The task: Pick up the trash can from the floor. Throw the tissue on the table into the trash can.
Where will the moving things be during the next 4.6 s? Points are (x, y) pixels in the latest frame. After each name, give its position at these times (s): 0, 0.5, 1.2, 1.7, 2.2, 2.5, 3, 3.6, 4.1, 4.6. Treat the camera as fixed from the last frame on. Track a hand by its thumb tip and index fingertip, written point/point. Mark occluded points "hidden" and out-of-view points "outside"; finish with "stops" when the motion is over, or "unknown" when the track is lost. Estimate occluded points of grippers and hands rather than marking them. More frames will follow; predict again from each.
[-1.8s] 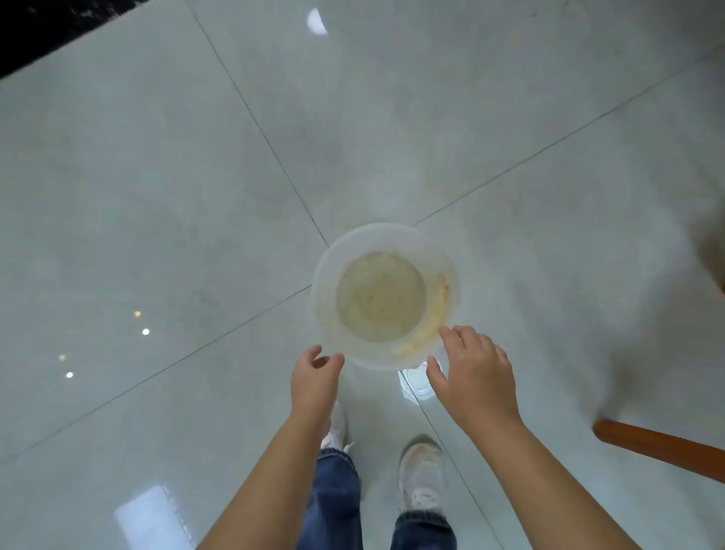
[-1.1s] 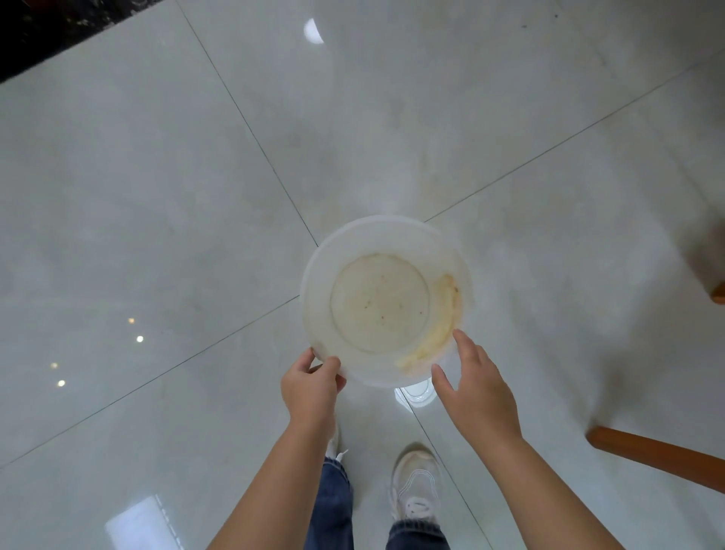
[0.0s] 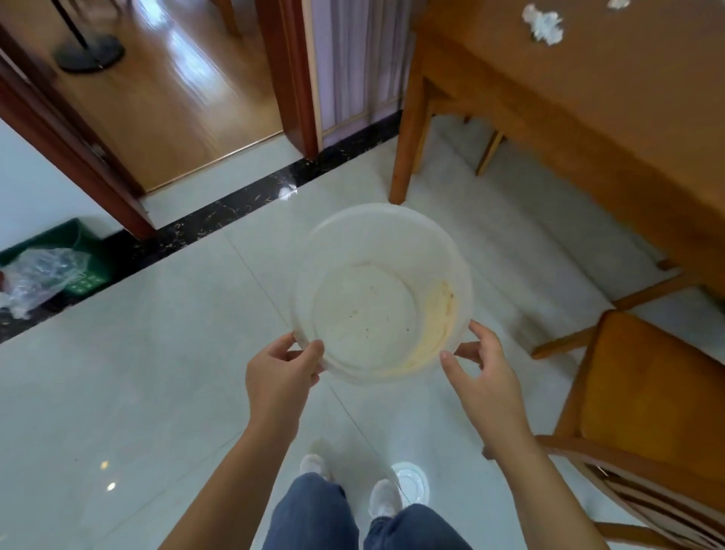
translucent plastic trash can: (382, 293) (419, 204) (523, 1) outside outside outside outside outside outside outside
crumpled white tissue: (548, 32) (548, 32) (548, 32) (548, 32) (548, 32) (548, 32) (548, 32) (540, 34) outside outside
left hand: (321, 339)/(309, 326) (326, 216)/(332, 218) outside outside outside outside outside outside outside outside
right hand: (438, 349)/(463, 317) (489, 268)/(529, 249) (592, 34)/(615, 36) outside outside outside outside (540, 34)/(547, 28) outside outside

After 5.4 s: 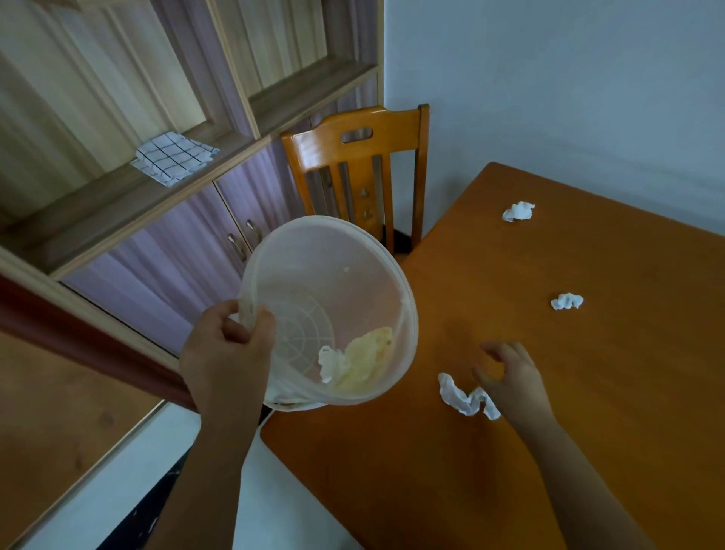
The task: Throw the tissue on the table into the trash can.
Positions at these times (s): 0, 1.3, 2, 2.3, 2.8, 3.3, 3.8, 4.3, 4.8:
translucent plastic trash can: (328, 312) (364, 369) (281, 330) (211, 299) (211, 256) (295, 194) (341, 160) (413, 146) (489, 139)
crumpled white tissue: (331, 364) (362, 454) (255, 404) (166, 351) (149, 272) (248, 192) (303, 154) (376, 136) (460, 131)
long twisted white tissue: (467, 399) (462, 343) (276, 365) (202, 327) (189, 272) (276, 199) (319, 162) (389, 146) (466, 140)
left hand: (261, 306)/(251, 306) (282, 345)/(274, 346) (196, 323)/(187, 325) (141, 289)/(130, 289) (171, 222)/(172, 220) (275, 164)/(273, 164) (337, 126)/(341, 128) (412, 105)/(412, 107) (478, 98)/(473, 105)
right hand: (475, 364)/(483, 346) (463, 357)/(472, 340) (360, 325)/(365, 290) (288, 299)/(296, 268) (269, 266)/(287, 245) (340, 210)/(360, 197) (382, 185)/(405, 178) (481, 226)/(505, 228) (559, 275)/(583, 282)

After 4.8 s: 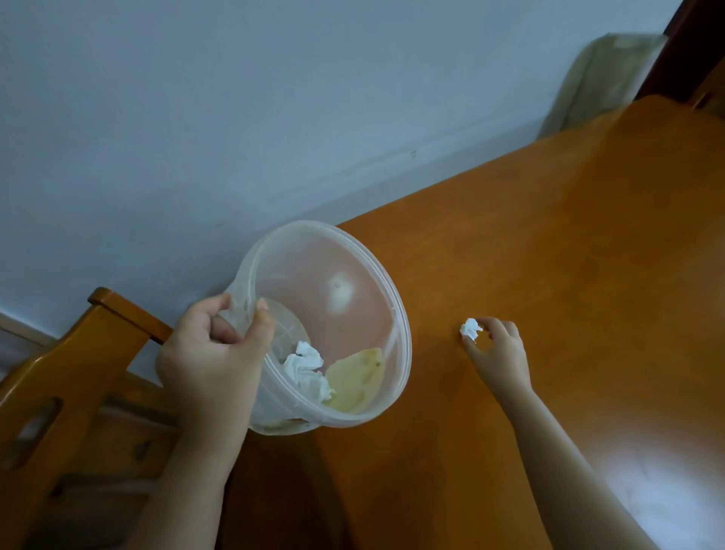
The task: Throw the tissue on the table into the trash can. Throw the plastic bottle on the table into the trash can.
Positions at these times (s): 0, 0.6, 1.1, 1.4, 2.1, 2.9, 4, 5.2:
translucent plastic trash can: (323, 325) (310, 301) (277, 307) (243, 326) (135, 339) (193, 296) (222, 324) outside
crumpled white tissue: (309, 386) (294, 352) (263, 363) (229, 385) (118, 394) (191, 337) (214, 378) outside
long twisted white tissue: (304, 361) (288, 328) (257, 338) (231, 358) (113, 372) (187, 322) (212, 360) outside
small crumpled tissue ball: (470, 329) (465, 340) (440, 335) (365, 299) (107, 346) (184, 301) (209, 332) hidden
crumpled white tissue wad: (339, 293) (339, 293) (339, 293) (339, 293) (339, 293) (338, 288) (334, 273) outside
left hand: (257, 302)/(237, 298) (253, 270)/(240, 270) (208, 278)/(201, 281) (161, 308)/(148, 300) (66, 338)/(45, 321) (126, 286)/(112, 274) (140, 305)/(124, 293) outside
right hand: (465, 334)/(478, 318) (462, 342)/(468, 334) (434, 339)/(441, 325) (356, 307)/(360, 288) (236, 317)/(240, 297) (326, 293)/(338, 276) (329, 280)/(332, 264) outside

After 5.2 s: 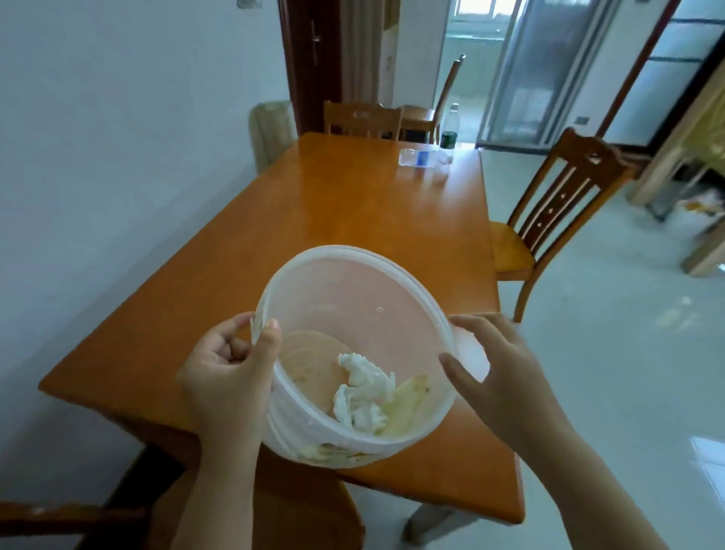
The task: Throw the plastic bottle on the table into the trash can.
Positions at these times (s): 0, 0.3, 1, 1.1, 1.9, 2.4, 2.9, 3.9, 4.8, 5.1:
translucent plastic trash can: (355, 354) (501, 351) outside outside (670, 177) (635, 135) (534, 124) (440, 114) (428, 121) (430, 118)
crumpled white tissue: (360, 416) (505, 411) outside outside (676, 197) (645, 151) (548, 138) (453, 124) (441, 128) (443, 125)
long twisted white tissue: (352, 398) (497, 392) outside outside (672, 190) (640, 146) (544, 135) (449, 122) (438, 127) (439, 124)
crumpled white tissue wad: (366, 375) (518, 374) outside outside (684, 183) (648, 138) (548, 126) (448, 116) (435, 122) (437, 118)
left hand: (269, 321)/(255, 314) (431, 300)/(415, 292) (709, 255)/(694, 250) (702, 246)/(696, 243) (641, 147)/(628, 145) (608, 115)/(603, 113) (507, 111)/(506, 109) (430, 105)/(422, 105) (418, 114)/(413, 113) (418, 113)/(418, 108)
right hand: (431, 357)/(442, 314) (578, 368)/(592, 331) outside outside (710, 181)/(714, 170) (656, 136)/(655, 126) (562, 115)/(558, 107) (441, 131)/(433, 125) (422, 162)/(413, 150) (422, 152)/(415, 140)

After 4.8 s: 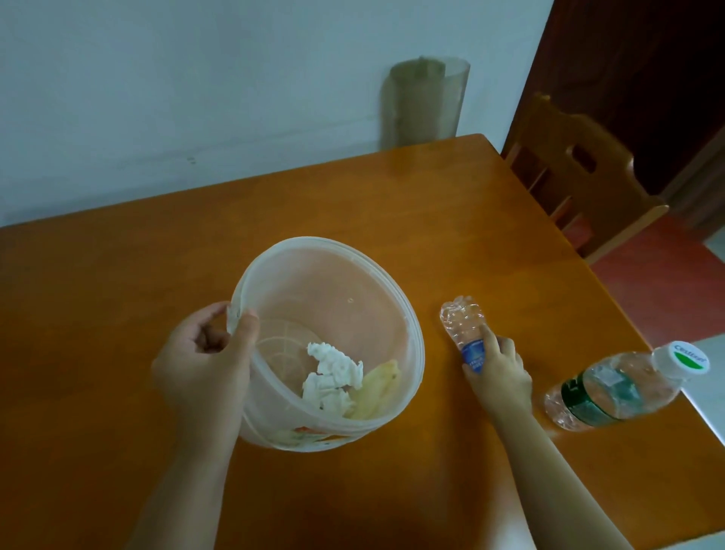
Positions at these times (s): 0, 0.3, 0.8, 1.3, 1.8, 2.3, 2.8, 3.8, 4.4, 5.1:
translucent plastic trash can: (325, 342) (318, 344) (310, 367) (279, 447) (246, 460) (264, 410) (384, 385) (478, 355) (462, 365) (397, 399)
crumpled white tissue: (326, 398) (316, 399) (298, 428) (244, 516) (220, 530) (255, 457) (376, 427) (460, 403) (443, 418) (374, 449)
long twisted white tissue: (321, 383) (310, 385) (293, 409) (240, 491) hidden hidden hidden hidden hidden hidden
crumpled white tissue wad: (336, 364) (329, 367) (316, 391) (267, 479) (240, 506) (268, 445) (389, 420) (485, 391) (467, 403) (395, 438)
blue-label plastic bottle: (476, 352) (474, 349) (423, 345) (344, 404) (239, 482) (271, 422) (403, 398) (509, 363) (492, 375) (415, 412)
green-label plastic bottle: (612, 390) (612, 390) (612, 390) (612, 390) (612, 390) (612, 390) (612, 390) (621, 379) (623, 369) (710, 357)
left hand: (246, 312)/(229, 299) (237, 310)/(224, 301) (224, 312)/(206, 301) (207, 363)/(184, 345) (169, 374)/(147, 364) (196, 336)/(182, 322) (327, 300)/(311, 279) (418, 283)/(406, 271) (400, 289)/(388, 274) (332, 313)/(320, 300)
right hand: (464, 364)/(486, 325) (458, 354)/(488, 315) (399, 356)/(428, 280) (345, 416)/(325, 340) (340, 414)/(350, 346) (438, 443)/(477, 392) (590, 437)/(634, 409) (629, 369)/(690, 354) (618, 344)/(691, 336) outside

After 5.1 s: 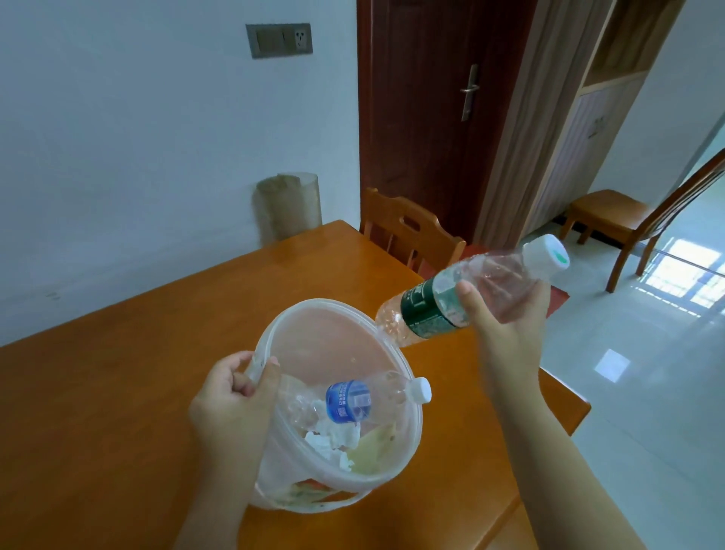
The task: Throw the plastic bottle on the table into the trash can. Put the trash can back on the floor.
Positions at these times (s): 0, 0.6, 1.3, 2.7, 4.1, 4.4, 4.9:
translucent plastic trash can: (336, 403) (290, 406) (272, 427) outside hidden hidden outside
blue-label plastic bottle: (350, 400) (303, 401) (288, 416) outside hidden hidden outside
green-label plastic bottle: (464, 294) (314, 423) (310, 455) outside hidden hidden outside
left hand: (271, 357)/(259, 351) (225, 367)/(209, 362) (196, 391)/(180, 385) outside unknown
right hand: (460, 280)/(504, 254) (321, 373)/(342, 344) (367, 388)/(379, 348) outside unknown

